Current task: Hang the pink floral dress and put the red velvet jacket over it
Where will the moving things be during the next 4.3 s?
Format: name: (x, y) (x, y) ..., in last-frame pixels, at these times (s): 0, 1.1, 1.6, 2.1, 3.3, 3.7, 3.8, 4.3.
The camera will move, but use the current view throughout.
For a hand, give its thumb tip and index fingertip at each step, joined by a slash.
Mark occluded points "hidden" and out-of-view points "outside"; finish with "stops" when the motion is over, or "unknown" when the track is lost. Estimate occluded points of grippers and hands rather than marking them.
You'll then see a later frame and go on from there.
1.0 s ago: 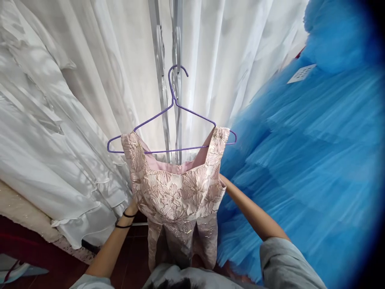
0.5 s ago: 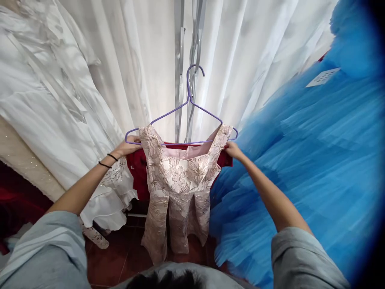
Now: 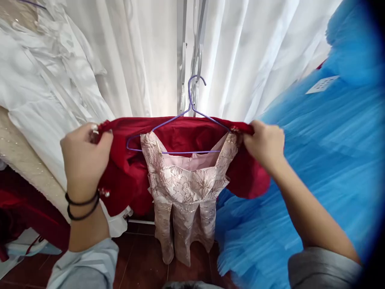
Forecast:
red velvet jacket: (183, 140) (190, 164) (180, 158) (184, 166) (189, 162) (187, 164) (187, 166) (189, 163)
left hand: (117, 135)/(113, 145) (172, 128)/(176, 129) (166, 112)/(168, 116) (174, 150)/(183, 147) (179, 156)/(171, 163) (174, 152)/(170, 155) (173, 150)/(173, 150) (189, 141)/(186, 142)
right hand: (242, 136)/(243, 136) (222, 125)/(211, 125) (220, 118)/(210, 115) (205, 170)/(204, 156) (221, 194)/(220, 197) (209, 199)/(214, 207) (210, 198)/(214, 206) (180, 177)/(176, 172)

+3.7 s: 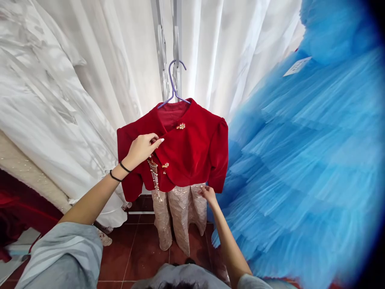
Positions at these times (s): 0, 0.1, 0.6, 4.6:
left hand: (161, 139)/(159, 143) (160, 137)/(161, 138) (176, 128)/(174, 130) (129, 131)/(122, 116)
right hand: (200, 183)/(205, 189) (201, 181)/(205, 188) (169, 162)/(165, 159) (215, 151)/(212, 147)

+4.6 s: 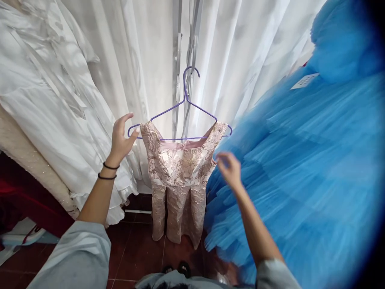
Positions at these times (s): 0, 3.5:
pink floral dress: (179, 181) (171, 196)
left hand: (139, 130)/(133, 115) (128, 140)/(124, 135)
right hand: (221, 156)/(218, 152) (207, 158)/(204, 150)

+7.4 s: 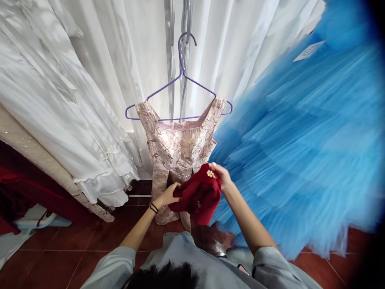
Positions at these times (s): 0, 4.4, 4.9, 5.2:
red velvet jacket: (199, 195) (176, 112) stops
right hand: (209, 167)/(204, 172) (220, 99)/(220, 94) (227, 105)/(230, 92) (227, 107)/(226, 96)

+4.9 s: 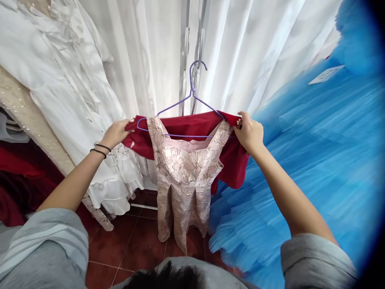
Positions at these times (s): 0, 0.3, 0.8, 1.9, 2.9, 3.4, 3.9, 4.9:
red velvet jacket: (186, 128) (185, 127) (185, 129) (190, 130) (184, 144) (180, 144) (177, 153) (185, 141)
left hand: (131, 125)/(131, 122) (124, 118)/(126, 116) (128, 127)/(131, 127) (171, 136)/(167, 145) unknown
right hand: (236, 123)/(239, 111) (235, 125)/(235, 115) (229, 134)/(229, 127) (204, 135)/(210, 119) (165, 166)/(165, 167) (175, 185)/(177, 188) (216, 179)/(213, 184) (216, 180)/(217, 189)

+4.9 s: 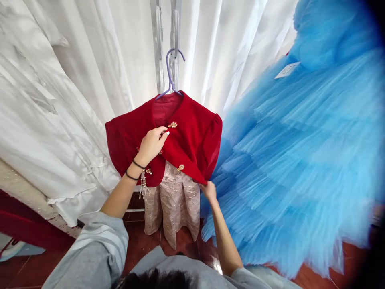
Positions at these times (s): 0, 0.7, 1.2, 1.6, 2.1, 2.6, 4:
red velvet jacket: (168, 140) (167, 140) (167, 149) (169, 148) (171, 144) (168, 147) hidden
left hand: (167, 133)/(169, 134) (148, 98)/(148, 100) (157, 130)/(162, 120) (165, 114)/(164, 117) (171, 143)/(168, 125) (153, 135)/(152, 135) unknown
right hand: (203, 176)/(204, 185) (193, 94)/(190, 96) (179, 122)/(184, 118) (174, 142)/(177, 149) (148, 179)/(148, 164) (192, 182)/(192, 183) unknown

